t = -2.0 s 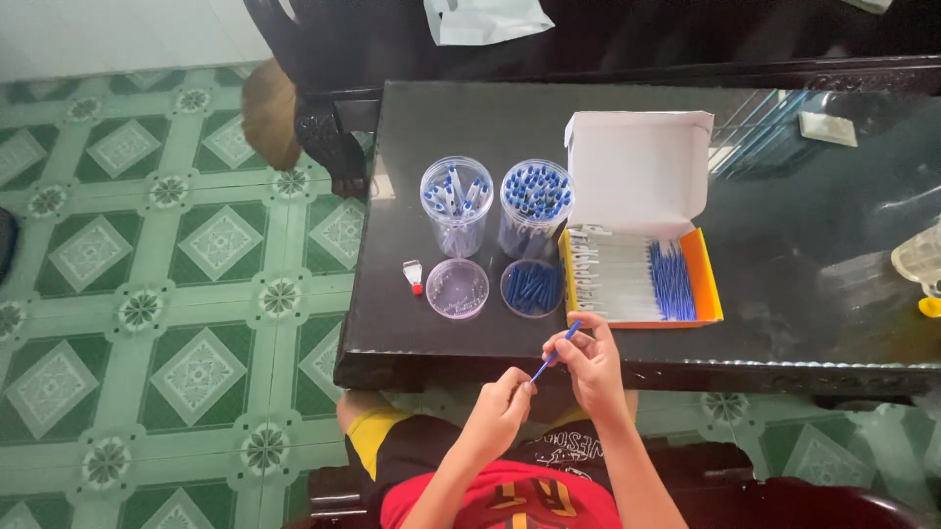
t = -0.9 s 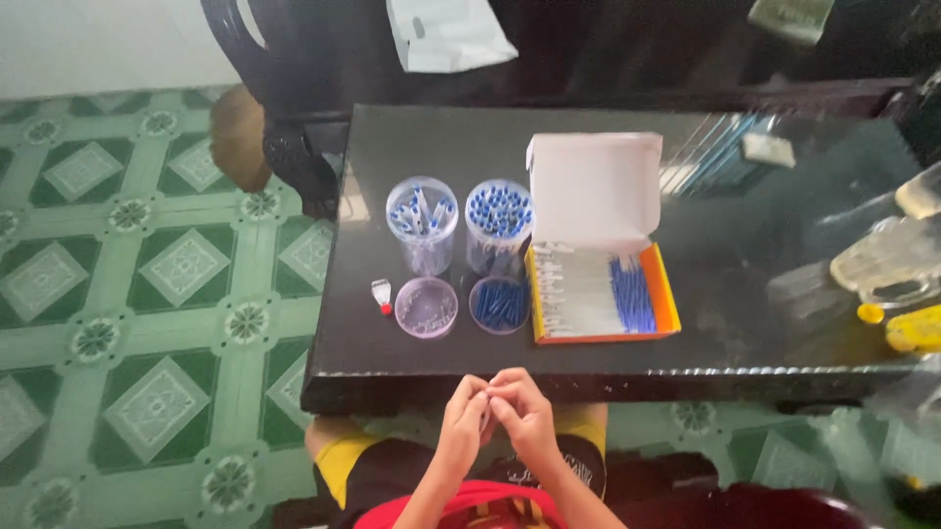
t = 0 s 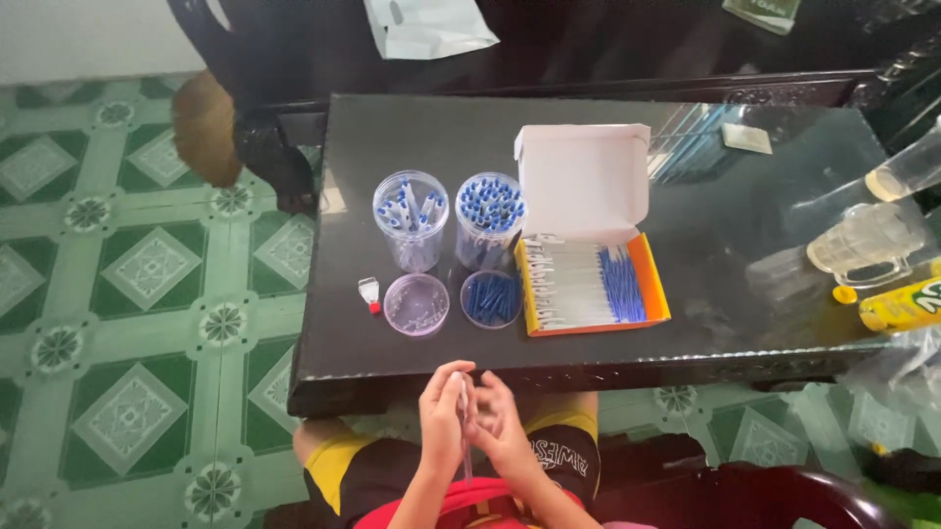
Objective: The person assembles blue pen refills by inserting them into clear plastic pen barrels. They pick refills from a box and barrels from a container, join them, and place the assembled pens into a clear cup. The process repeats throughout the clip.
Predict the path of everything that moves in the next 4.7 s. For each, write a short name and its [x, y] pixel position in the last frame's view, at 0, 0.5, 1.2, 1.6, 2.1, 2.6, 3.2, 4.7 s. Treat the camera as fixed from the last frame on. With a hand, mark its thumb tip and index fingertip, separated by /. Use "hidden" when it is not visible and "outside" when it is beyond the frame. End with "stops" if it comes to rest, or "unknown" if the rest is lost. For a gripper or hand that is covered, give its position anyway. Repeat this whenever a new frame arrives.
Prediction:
clear pen barrel with white clip: [465, 422] [480, 400] [471, 397] [487, 412] [493, 416] [489, 401] [480, 212] hidden
left hand: [461, 375]/[475, 371] [456, 374]/[467, 372] [442, 372]/[454, 371] [446, 374]/[459, 373] [453, 375]/[466, 375] [462, 385]/[472, 378] [449, 345]/[455, 344] [454, 338]/[453, 341]
right hand: [467, 421]/[478, 381] [476, 400]/[462, 407] [466, 394]/[454, 410] [468, 401]/[470, 408] [473, 403]/[479, 411] [479, 405]/[474, 400] [487, 207]/[513, 167] [555, 293]/[565, 279]

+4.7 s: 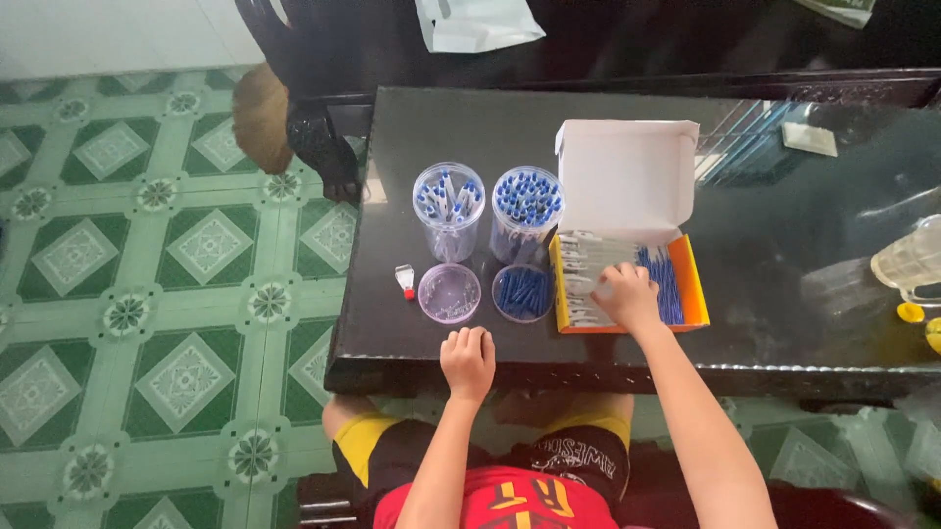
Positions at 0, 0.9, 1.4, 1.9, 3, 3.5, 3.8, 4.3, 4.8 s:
clear pen barrel with white clip: hidden [631, 261] [600, 275] [582, 294] [559, 338] [552, 341] stops
left hand: [486, 331]/[485, 334] [447, 288]/[441, 284] [440, 296]/[442, 289] [438, 302]/[445, 282] [440, 301]/[450, 281] [442, 300]/[448, 286] [441, 301]/[445, 285] [441, 299]/[441, 281] [457, 307]/[447, 298]
right hand: [590, 295]/[601, 281] [621, 271]/[620, 267] [590, 289]/[583, 284] [574, 287]/[565, 289] [552, 312]/[544, 292] [543, 317]/[533, 289] [532, 327]/[523, 291] stops

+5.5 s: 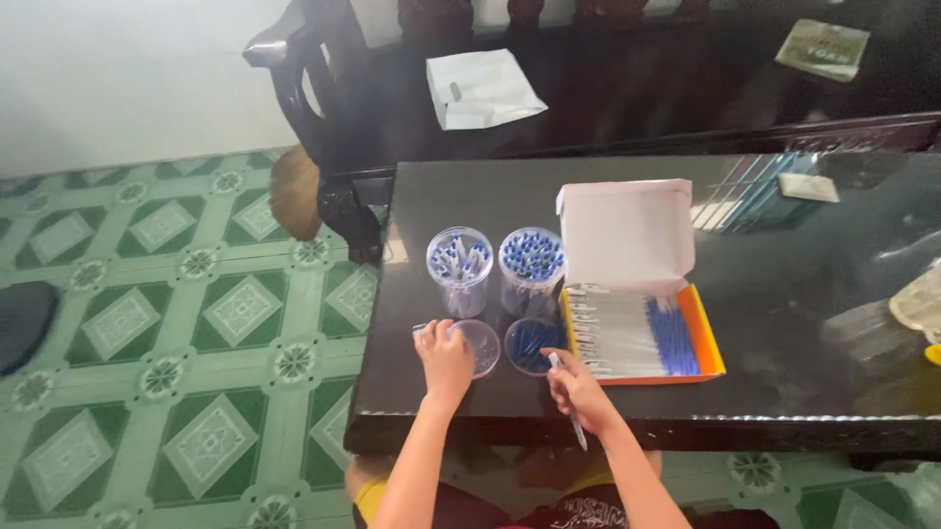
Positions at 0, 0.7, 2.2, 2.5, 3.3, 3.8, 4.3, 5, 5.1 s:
clear pen barrel with white clip: [568, 400] [547, 416] [545, 464] [554, 489] [557, 499] [550, 486] [543, 484] [533, 483] [533, 487]
thin blue pen refill: hidden hidden hidden hidden [717, 345] [611, 415] [582, 407] stops
left hand: [466, 344]/[461, 341] [510, 363]/[511, 353] [560, 411]/[572, 412] [575, 448]/[588, 459] [585, 469]/[594, 475] [576, 458]/[582, 466] [566, 437]/[573, 442] stops
right hand: [551, 369]/[540, 350] [529, 381]/[520, 366] [680, 334]/[680, 325] [684, 346]/[690, 355] [686, 349]/[683, 349] [595, 428]/[591, 424] [576, 416]/[571, 406] [591, 415]/[579, 401] [593, 418]/[586, 387]

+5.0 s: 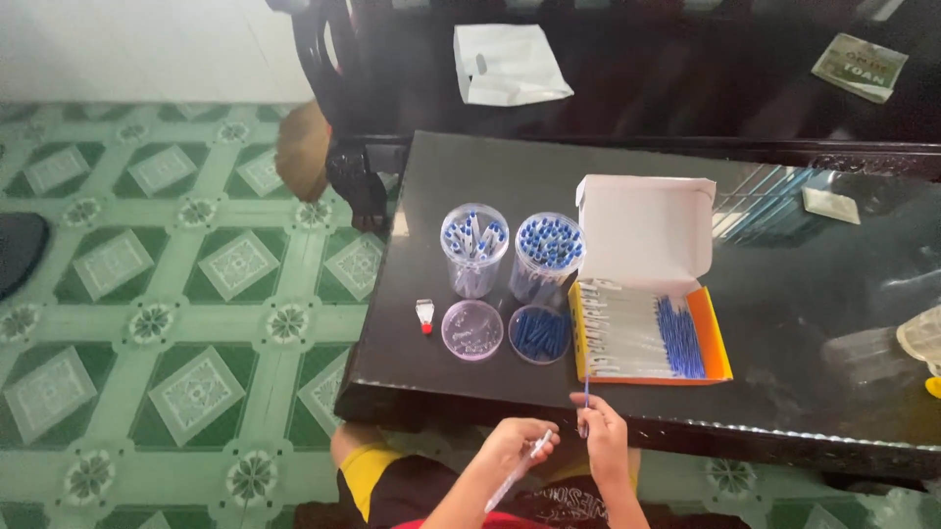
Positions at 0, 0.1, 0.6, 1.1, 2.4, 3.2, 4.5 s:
clear pen barrel with white clip: [519, 469] [518, 473] [517, 473] [518, 473] [528, 479] [522, 469] [503, 449]
thin blue pen refill: [585, 404] [580, 399] [583, 405] [586, 409] [574, 424] hidden hidden
left hand: [550, 431]/[560, 430] [551, 428]/[558, 429] [552, 432]/[562, 432] [553, 437]/[560, 443] [555, 451]/[568, 455] [551, 436]/[552, 442] [519, 401]/[523, 406]
right hand: [584, 409]/[574, 394] [587, 413]/[583, 381] [589, 396]/[574, 393] [597, 396]/[584, 406] [576, 406]/[569, 428] [558, 418]/[542, 418] [536, 323]/[533, 310]

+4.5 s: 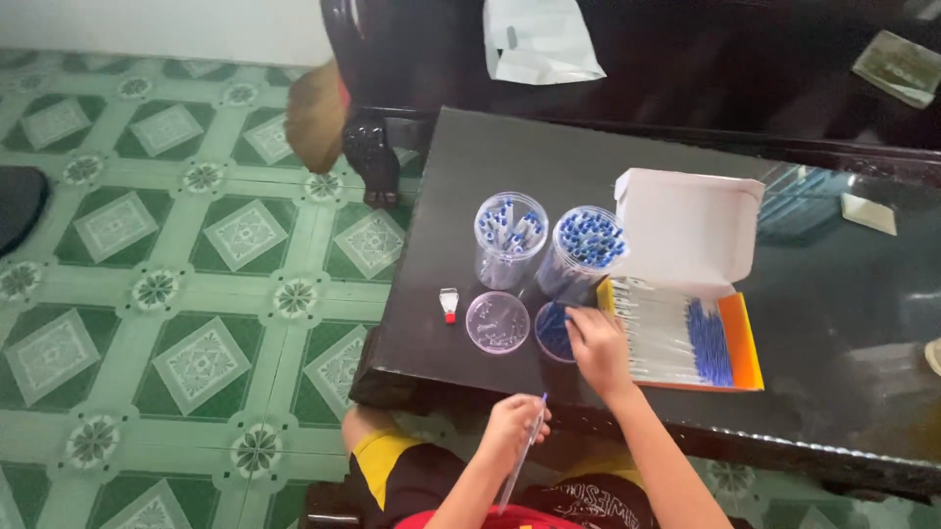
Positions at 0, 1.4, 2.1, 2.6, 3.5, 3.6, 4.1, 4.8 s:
clear pen barrel with white clip: [523, 451] [573, 370] [546, 406] [562, 389] hidden hidden hidden hidden
left hand: [542, 403]/[545, 408] [582, 354]/[589, 348] [574, 346]/[556, 323] [569, 367]/[566, 345] [455, 412]/[460, 423] [460, 415]/[463, 425] [453, 417]/[460, 421] [465, 334]/[472, 327]
right hand: [565, 324]/[562, 310] [606, 317]/[613, 309] [584, 343]/[576, 343] [598, 330]/[596, 329] [667, 277]/[672, 275] [657, 321]/[662, 307] [646, 347]/[645, 343] [673, 463]/[659, 451]

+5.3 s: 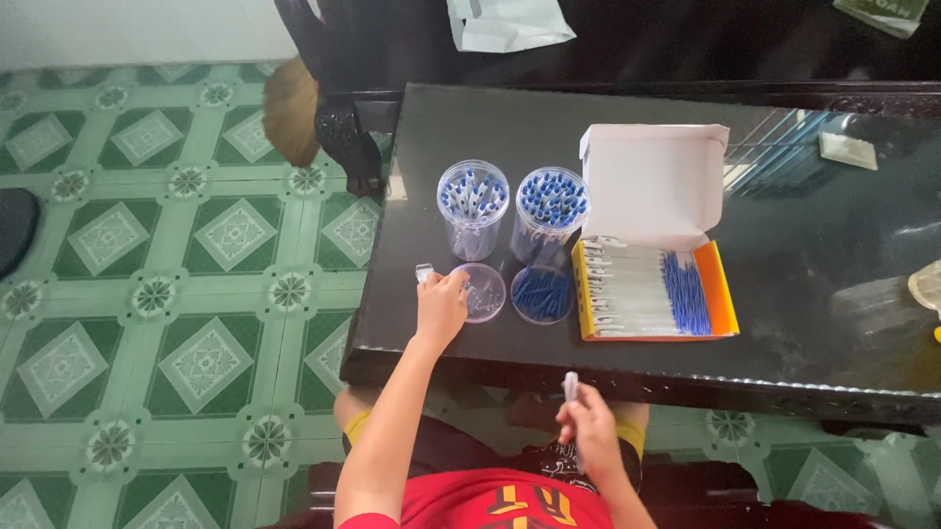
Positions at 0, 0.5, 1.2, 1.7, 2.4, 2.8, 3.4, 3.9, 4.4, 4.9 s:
clear pen barrel with white clip: [575, 419] [617, 420] [586, 402] [569, 415] [606, 431] [612, 438] [596, 435] [569, 427] [559, 434] [557, 441]
left hand: [461, 292]/[468, 279] [454, 294]/[466, 281] [455, 291]/[465, 273] [455, 286]/[466, 280] [466, 287]/[468, 276] [457, 283]/[458, 280] [472, 282]/[474, 286] [547, 377]/[547, 385] [543, 398]/[535, 407] [543, 386]/[544, 394]
right hand: [572, 402]/[563, 384] [614, 399]/[604, 385] [578, 378]/[579, 347] [555, 381]/[545, 358] [596, 390]/[590, 367] [604, 395]/[597, 373] [584, 399]/[578, 377] [556, 403]/[549, 388] [539, 411]/[536, 404] [537, 404]/[532, 403]

